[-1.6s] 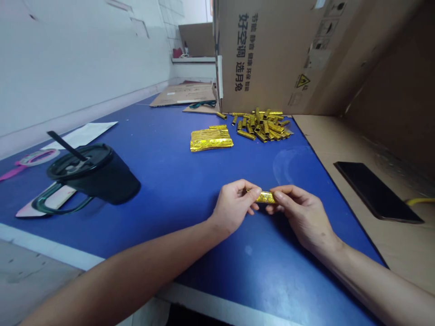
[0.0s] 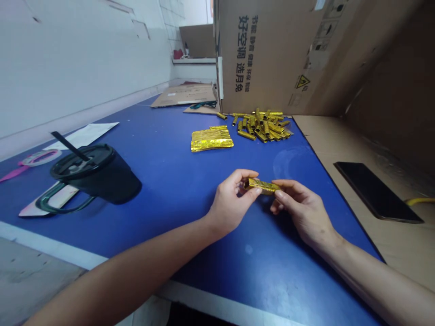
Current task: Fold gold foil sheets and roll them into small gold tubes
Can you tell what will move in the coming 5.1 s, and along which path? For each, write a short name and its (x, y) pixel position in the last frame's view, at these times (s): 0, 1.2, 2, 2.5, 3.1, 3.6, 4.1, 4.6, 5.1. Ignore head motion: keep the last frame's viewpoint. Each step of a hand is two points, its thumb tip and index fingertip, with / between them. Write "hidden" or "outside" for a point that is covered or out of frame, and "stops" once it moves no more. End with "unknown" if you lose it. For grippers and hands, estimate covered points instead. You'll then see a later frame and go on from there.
small gold foil tube: (263, 187) (263, 196) (264, 191) (261, 195) (260, 201) (259, 198) (264, 188) (265, 187) (266, 190)
left hand: (259, 188)/(256, 175) (270, 203)/(267, 187) (263, 195)/(262, 182) (268, 205)/(265, 180) (245, 195)/(251, 197) (242, 194)/(249, 193) (254, 186)/(257, 176) (260, 192)/(263, 182) (261, 193)/(263, 187)
right hand: (276, 191)/(274, 182) (273, 197)/(273, 188) (273, 197)/(271, 187) (265, 207)/(258, 198) (262, 211)/(259, 207) (265, 203)/(263, 204) (277, 190)/(275, 183) (276, 190)/(273, 181) (276, 191)/(270, 187)

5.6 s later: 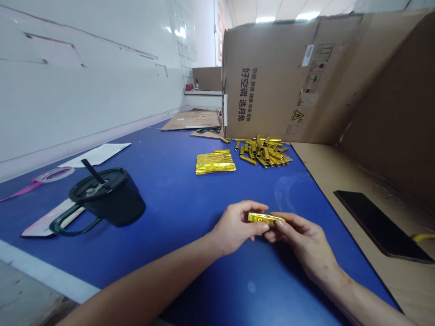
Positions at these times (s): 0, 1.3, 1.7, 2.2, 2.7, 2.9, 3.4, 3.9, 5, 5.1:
left hand: (270, 225)/(268, 212) (264, 220)/(262, 208) (266, 225)/(265, 215) (260, 220)/(262, 208) (263, 222)/(263, 210) stops

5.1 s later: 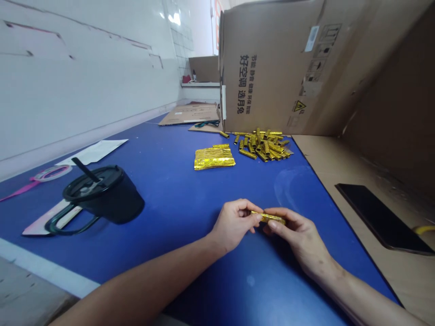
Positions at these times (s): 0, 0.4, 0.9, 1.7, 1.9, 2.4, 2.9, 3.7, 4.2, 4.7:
small gold foil tube: (268, 217) (267, 219) (262, 207) (263, 216) (264, 214) (265, 218) (260, 213) (259, 211) (269, 198) (263, 161)
left hand: (264, 216)/(264, 214) (266, 220)/(264, 218) (256, 204)/(254, 203) (264, 218)/(261, 207) (263, 215)/(261, 209) (266, 217)/(265, 216) (260, 208)/(258, 208) (255, 204)/(254, 205) (247, 199)/(248, 198) (248, 207)/(253, 208)
right hand: (270, 221)/(265, 214) (271, 221)/(266, 221) (278, 212)/(277, 202) (271, 218)/(268, 217) (271, 217)/(269, 214) (271, 219)/(268, 222) (273, 214)/(269, 205) (271, 215)/(265, 211) (277, 207)/(274, 208) (270, 165)/(271, 166)

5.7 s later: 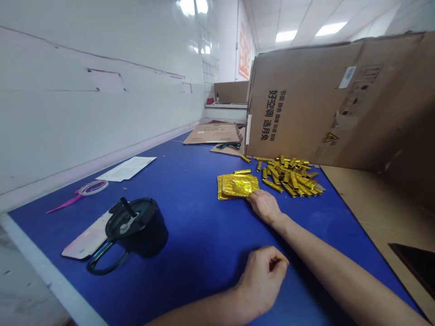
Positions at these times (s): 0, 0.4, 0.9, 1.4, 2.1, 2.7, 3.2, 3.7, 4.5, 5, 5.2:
gold foil sheet with paper backing: (241, 186) (253, 188) (305, 254) (300, 273) (295, 270) (305, 285) (299, 271) (304, 262) (296, 270) (297, 272) (301, 274)
left hand: (281, 263)/(289, 268) (282, 263)/(290, 268) (302, 286)/(309, 265) (294, 297)/(299, 288) unknown
right hand: (249, 201)/(247, 195) (270, 203)/(269, 206) (316, 280)/(315, 286) (300, 283)/(285, 255) (297, 295)/(288, 251) outside/(326, 282) (332, 282)/(316, 276) (336, 272)/(325, 274) (327, 272)/(332, 283) (328, 273)/(334, 285) (331, 270)/(334, 271)

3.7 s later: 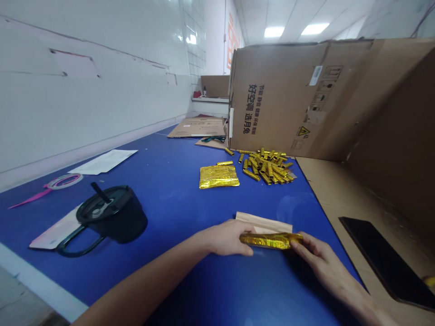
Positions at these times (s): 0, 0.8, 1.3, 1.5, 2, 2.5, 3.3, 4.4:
gold foil sheet with paper backing: (266, 235) (262, 244) (263, 246) (264, 247) (261, 252) (264, 245) (259, 237) (260, 237)
left hand: (252, 253)/(256, 243) (247, 234)/(240, 223) (247, 239)/(246, 234) (249, 237)/(248, 234) (248, 223)/(246, 225) (257, 221)/(256, 221) (271, 291)/(270, 240) (266, 308)/(263, 257)
right hand: (290, 240)/(283, 245) (287, 243)/(290, 252) (287, 244)/(291, 253) (289, 241)/(292, 242) (283, 258)/(290, 271) (266, 287)/(256, 248) (267, 301)/(256, 248) (271, 248)/(267, 221)

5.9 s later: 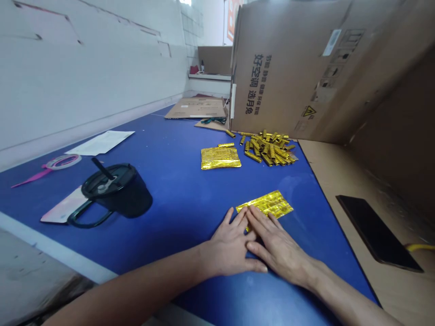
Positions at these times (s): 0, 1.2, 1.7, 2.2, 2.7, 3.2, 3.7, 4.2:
gold foil sheet with paper backing: (264, 209) (261, 217) (260, 212) (252, 203) (252, 197) (239, 194) (246, 196) (246, 197)
left hand: (269, 273)/(267, 224) (269, 289)/(265, 241) (269, 294)/(267, 241) (252, 238)/(244, 222) (282, 236)/(270, 200) (257, 232)/(252, 199) (249, 233)/(248, 200) (241, 225)/(238, 199)
right hand: (253, 238)/(251, 209) (280, 204)/(283, 190) (257, 240)/(250, 211) (266, 202)/(267, 187) (270, 201)/(270, 187) (261, 205)/(261, 188) unknown

